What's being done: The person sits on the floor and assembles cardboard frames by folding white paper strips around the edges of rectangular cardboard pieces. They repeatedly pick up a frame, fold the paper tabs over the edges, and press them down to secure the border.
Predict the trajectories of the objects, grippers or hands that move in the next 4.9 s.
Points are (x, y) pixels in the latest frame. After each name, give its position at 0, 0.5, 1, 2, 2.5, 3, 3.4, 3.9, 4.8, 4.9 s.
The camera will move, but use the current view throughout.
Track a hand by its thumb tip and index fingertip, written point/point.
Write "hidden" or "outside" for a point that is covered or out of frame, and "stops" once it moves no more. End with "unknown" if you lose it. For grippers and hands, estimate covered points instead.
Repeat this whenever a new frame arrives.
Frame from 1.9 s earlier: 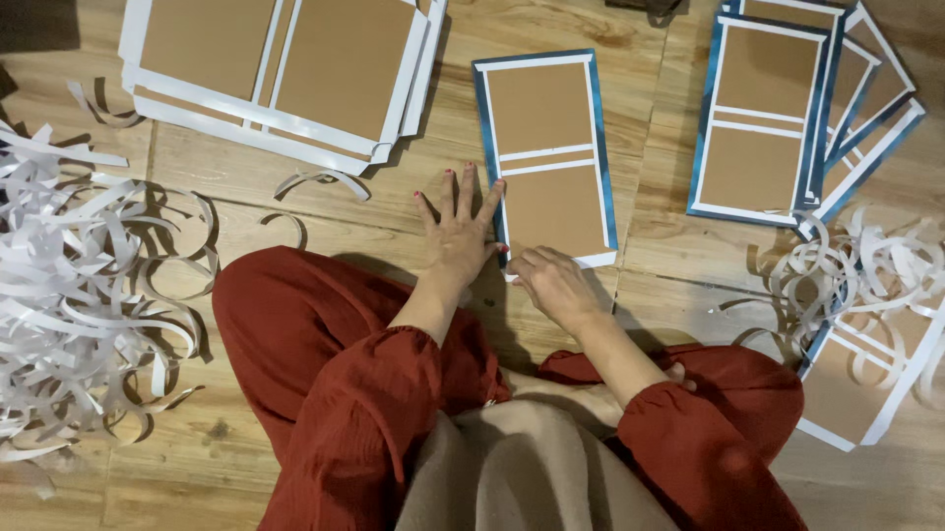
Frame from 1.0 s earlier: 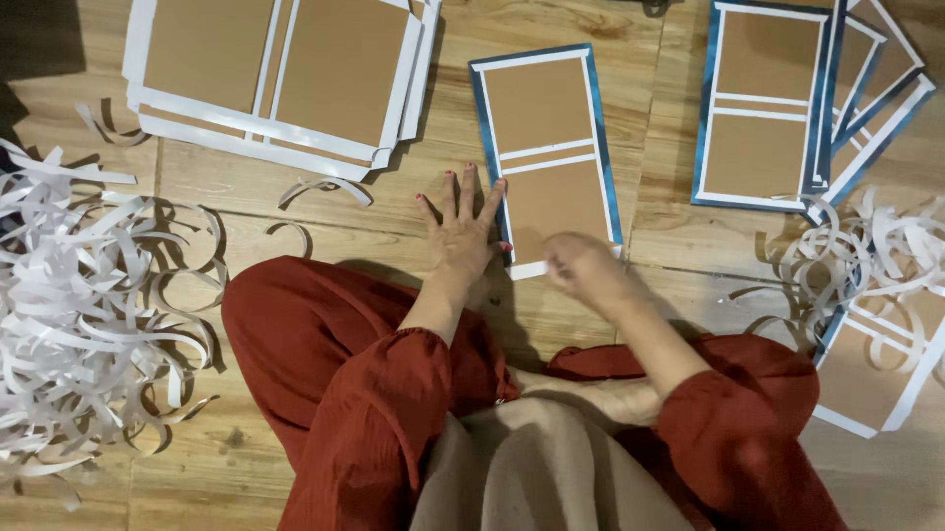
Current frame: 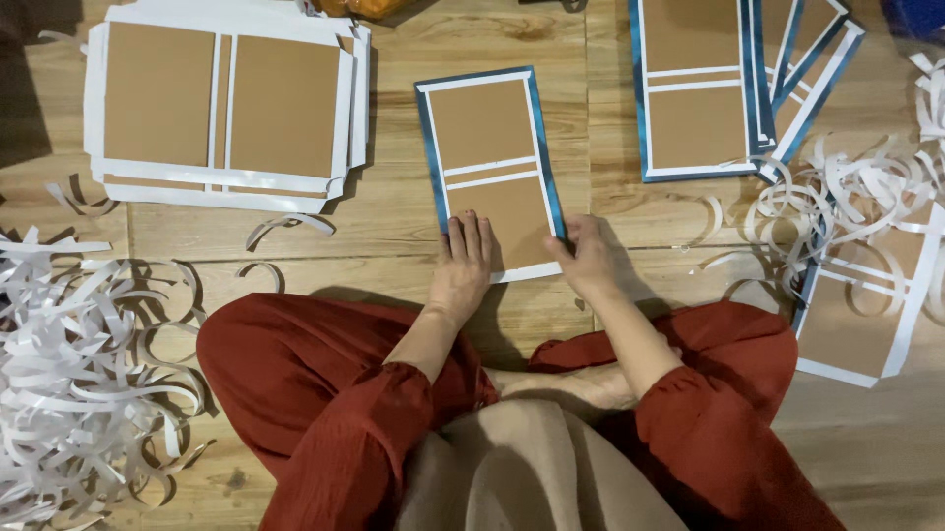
blue-edged cardboard cover: (490, 174) (490, 167) (489, 164) (484, 166) (482, 167) (637, 90) (702, 68) stops
cardboard cover with white flaps: (222, 100) (222, 100) (222, 100) (222, 100) (222, 100) (222, 100) (240, 113) (252, 123) (499, 186) (504, 185)
left hand: (481, 256)/(481, 219) (503, 271)/(486, 221) (495, 255)/(483, 232) (498, 316)/(455, 273) (503, 325)/(453, 264) (393, 190)/(334, 136) (374, 191)/(304, 151) (364, 172)/(356, 166) (414, 238)/(433, 193) (413, 239)/(435, 192)
right hand: (547, 238)/(571, 224) (534, 264)/(538, 224) (481, 306)/(499, 260) (527, 275)/(570, 239) (533, 236)/(544, 226) (689, 184)/(697, 177) (644, 170)/(643, 172) (499, 242)/(497, 235) (447, 273)/(443, 261) (442, 269)/(443, 268)

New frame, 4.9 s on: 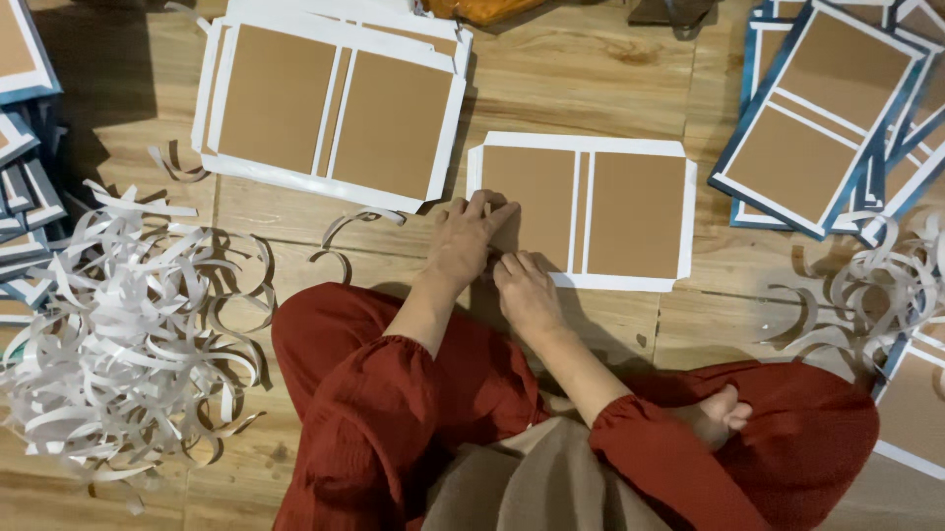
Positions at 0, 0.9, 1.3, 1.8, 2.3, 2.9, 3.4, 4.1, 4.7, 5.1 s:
cardboard cover with white flaps: (582, 211) (583, 212) (581, 211) (589, 219) (561, 208) (560, 199) stops
long white tape backing strip: (585, 282) (586, 282) (738, 260) (730, 260) stops
left hand: (482, 252)/(512, 208) (489, 254)/(511, 208) (489, 253)/(516, 203) (536, 295)/(530, 235) (551, 282)/(561, 235) (535, 255)/(544, 231) (539, 251)/(548, 233) (539, 247)/(548, 226) (596, 324)/(562, 259) (532, 260)/(479, 219)
right hand: (503, 284)/(504, 283) (503, 276)/(505, 279) (797, 246)/(782, 267) (673, 242)/(691, 258) (666, 242)/(706, 226) (585, 284)/(596, 251) (586, 257)/(600, 241) (577, 280)/(627, 237) (581, 273)/(642, 232) (586, 273)/(648, 233)

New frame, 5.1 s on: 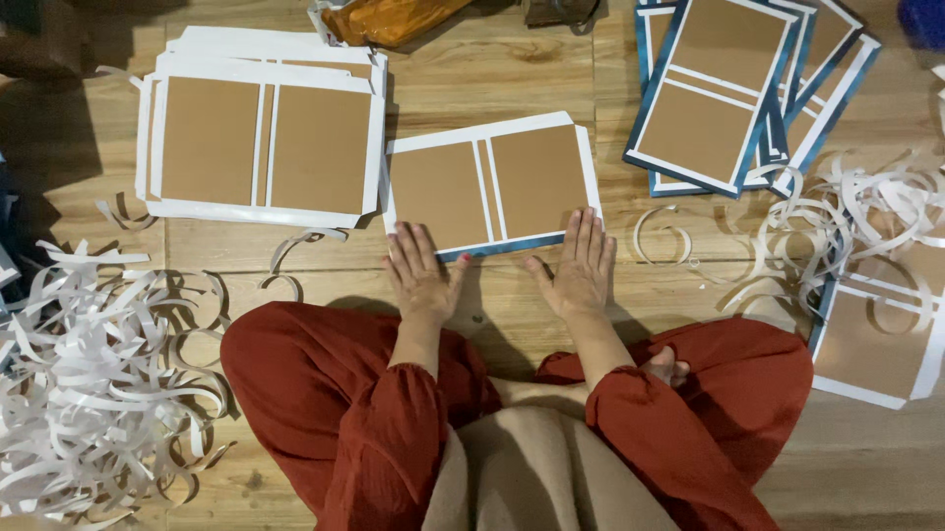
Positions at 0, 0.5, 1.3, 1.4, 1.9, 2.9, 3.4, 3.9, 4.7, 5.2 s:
cardboard cover with white flaps: (489, 189) (489, 187) (485, 191) (491, 196) (524, 220) (502, 217) (507, 216) (511, 216) (510, 214) (496, 217)
long white tape backing strip: hidden hidden hidden hidden hidden (526, 273) (531, 271) (531, 272) (651, 234) (644, 232)
left hand: (470, 256)/(417, 225) (530, 299)/(489, 250) (479, 284)/(421, 261) (476, 290)/(433, 265) (450, 236)/(436, 228) (431, 276)/(419, 213) (434, 274)/(422, 205) (434, 272)/(425, 205) (532, 305)/(521, 240) (527, 302)/(508, 241)
right hand: (525, 261)/(576, 215) (486, 307)/(484, 252) (559, 261)/(608, 237) (569, 254)/(602, 239) (567, 252)/(578, 255) (459, 288)/(461, 286) (464, 299)/(467, 300) (459, 295)/(462, 295) (623, 241)/(631, 237) (704, 236)/(704, 237)

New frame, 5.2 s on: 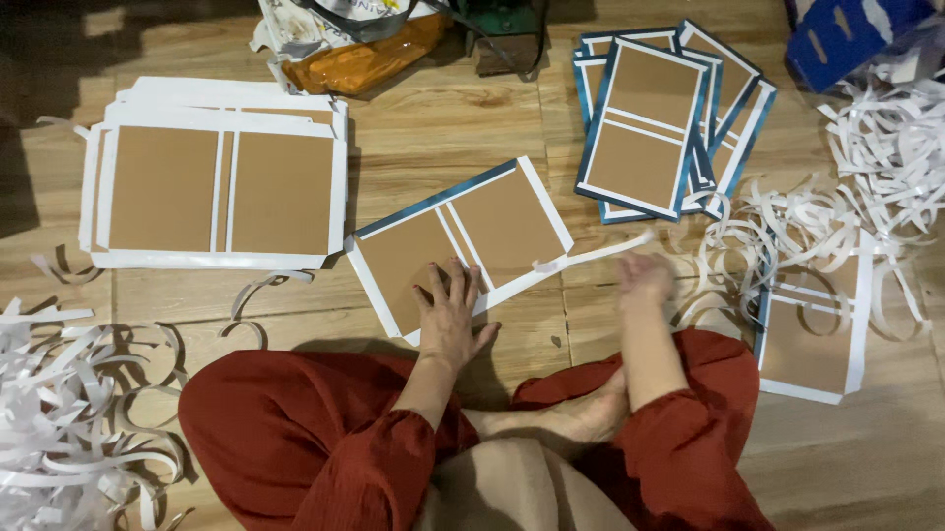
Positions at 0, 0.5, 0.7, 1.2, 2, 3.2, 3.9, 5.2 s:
cardboard cover with white flaps: (461, 248) (465, 246) (466, 247) (465, 248) (466, 244) (466, 239) (463, 222) (427, 165)
long white tape backing strip: (598, 254) (631, 269) (646, 276) (688, 296) stops
left hand: (496, 328)/(473, 270) (495, 328)/(474, 269) (495, 329)/(473, 269) (496, 331)/(471, 269) (471, 306)/(464, 260) (463, 284)/(462, 254) (465, 312)/(418, 278) (430, 290)/(451, 254)
right hand: (652, 254)/(651, 255) (534, 282)/(525, 280) (655, 264)/(651, 266) (552, 249)/(566, 259) (498, 301)/(497, 266) (506, 301)/(542, 263) (509, 299)/(546, 257) (463, 294)/(457, 268)

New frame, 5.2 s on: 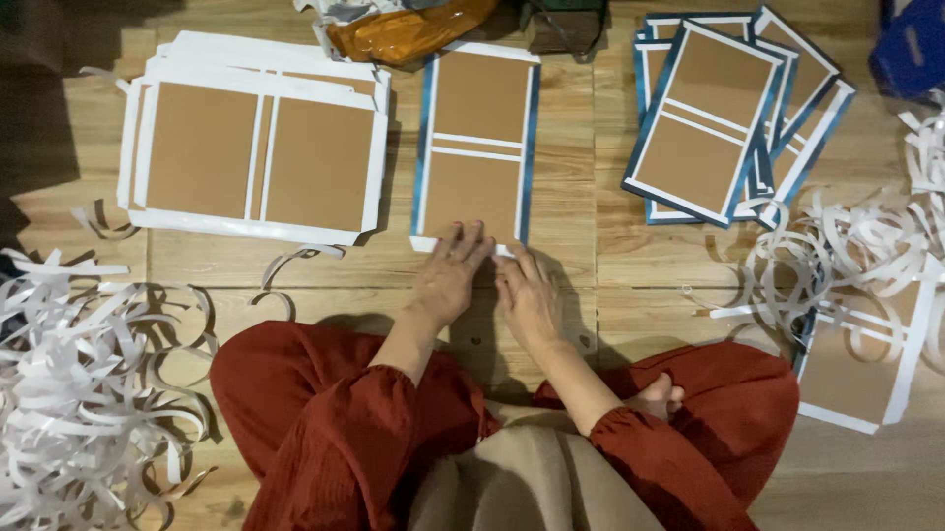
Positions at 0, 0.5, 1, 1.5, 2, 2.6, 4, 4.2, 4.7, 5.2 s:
cardboard cover with white flaps: (475, 148) (515, 177) (520, 175) (522, 175) (507, 179) (503, 182) (502, 175) (502, 175) (517, 187) (498, 187)
short white tape backing strip: hidden (523, 278) (536, 274) (572, 260) (623, 211) (623, 211) (623, 211) (623, 211) (619, 210) (615, 209)
left hand: (465, 277)/(489, 243) (467, 280)/(467, 234) (472, 276)/(472, 234) (477, 274)/(473, 233) (491, 296)/(459, 237) (495, 289)/(484, 247) (515, 315)/(481, 255) (508, 292)/(462, 253) (465, 241)/(461, 211) (483, 198)/(491, 138)
right hand: (500, 286)/(496, 259) (544, 269)/(541, 264) (489, 290)/(492, 290) (597, 235)/(602, 233) (552, 248)/(578, 256) (533, 287)/(538, 249) (523, 299)/(560, 248) (521, 293)/(561, 246) (568, 258)/(621, 203) (587, 234)/(598, 214)

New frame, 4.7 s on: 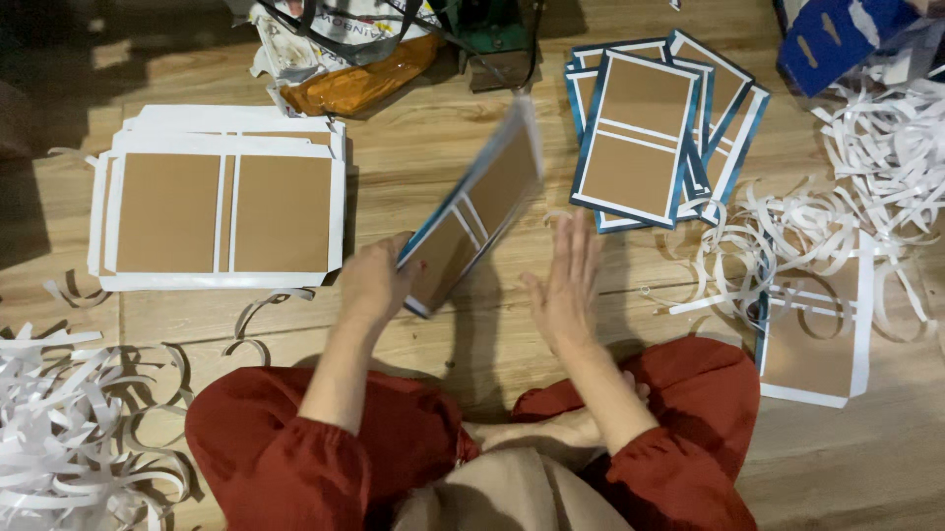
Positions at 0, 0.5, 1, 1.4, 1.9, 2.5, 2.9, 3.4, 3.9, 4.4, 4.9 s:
cardboard cover with white flaps: (470, 214) (442, 215) (456, 211) (455, 211) (457, 211) (458, 214) (455, 226) stops
short white tape backing strip: (569, 225) (565, 224) (598, 229) stops
left hand: (427, 269)/(420, 242) (430, 226)/(430, 172) (443, 286)/(445, 246) (444, 286)/(445, 246) (442, 287)/(444, 246) (441, 291)/(448, 252) (467, 328)/(447, 265) (467, 320)/(454, 272) (462, 301)/(451, 271) (461, 305)/(449, 268) (466, 357)/(426, 319)
right hand: (524, 274)/(560, 218) (540, 250)/(548, 231) (449, 330)/(451, 324) (450, 327)/(453, 323) (450, 314)/(450, 311) (552, 252)/(556, 261) (512, 285)/(529, 273) (493, 313)/(495, 279) (470, 322)/(469, 290) (476, 344)/(505, 302) (488, 335)/(516, 294)

